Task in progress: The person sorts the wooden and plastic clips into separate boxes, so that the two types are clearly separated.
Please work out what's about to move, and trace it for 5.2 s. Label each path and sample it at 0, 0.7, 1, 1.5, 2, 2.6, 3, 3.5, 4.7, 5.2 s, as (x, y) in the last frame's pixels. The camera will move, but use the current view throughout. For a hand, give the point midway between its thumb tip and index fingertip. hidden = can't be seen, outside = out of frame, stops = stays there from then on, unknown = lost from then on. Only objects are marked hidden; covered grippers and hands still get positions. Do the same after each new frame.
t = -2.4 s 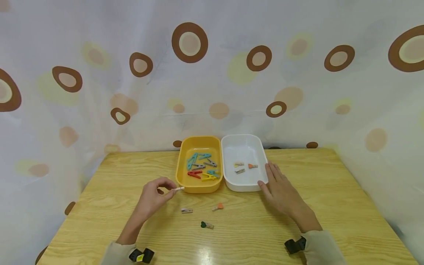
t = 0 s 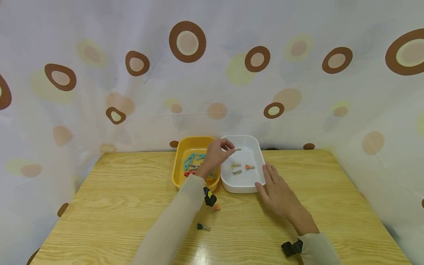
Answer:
plain wooden clip: (237, 149) (236, 149) (233, 161) stops
left hand: (238, 149) (238, 148) (238, 148) (237, 148) (231, 151) (216, 161) (204, 172) (192, 187) (189, 208) (188, 209)

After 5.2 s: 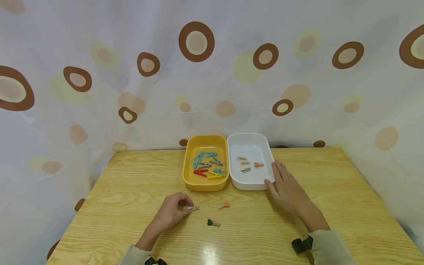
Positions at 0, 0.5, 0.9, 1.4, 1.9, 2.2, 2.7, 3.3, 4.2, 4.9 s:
wooden clip with pale decoration: (193, 208) (193, 207) (197, 203) (213, 185) (230, 172) (239, 165) (254, 163) (260, 165) (259, 172) (259, 172)
left hand: (198, 206) (199, 203) (205, 200) (219, 184) (233, 171) (241, 164) (256, 162) (263, 163) (263, 164) (256, 165)

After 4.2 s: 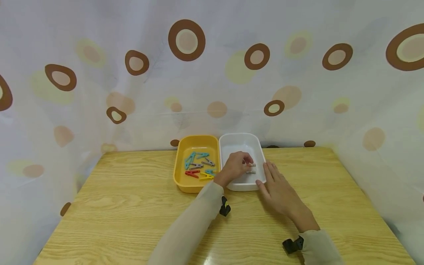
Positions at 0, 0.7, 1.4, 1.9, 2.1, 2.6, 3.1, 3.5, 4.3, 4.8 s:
wooden clip with green heart: (205, 225) (205, 225) (205, 225) (205, 225) (205, 225) (205, 225) (205, 225) (205, 221) (214, 204) (224, 183)
left hand: (255, 164) (248, 166) (229, 180) (219, 197) (214, 202) (207, 214) (209, 221) (208, 217) (216, 200) (225, 181)

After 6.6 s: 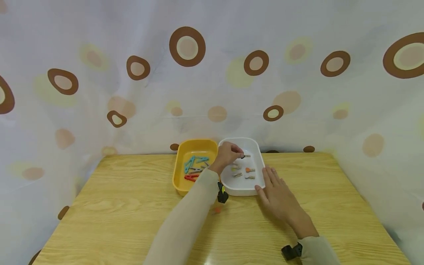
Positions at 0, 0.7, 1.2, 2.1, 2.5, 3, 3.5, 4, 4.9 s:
left hand: (247, 154) (250, 153) (248, 153) (232, 174) (224, 192) (219, 206) (216, 211) (215, 212) (220, 205)

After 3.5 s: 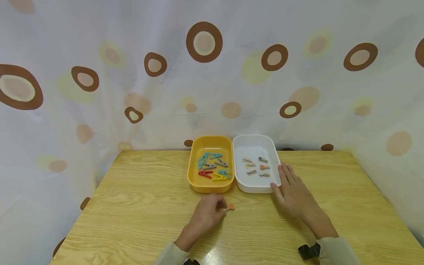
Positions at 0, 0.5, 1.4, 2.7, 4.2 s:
wooden clip with orange heart: (229, 208) (231, 211) (236, 206) (252, 152) hidden
left hand: (230, 208) (230, 208) (235, 202) (251, 152) (252, 145)

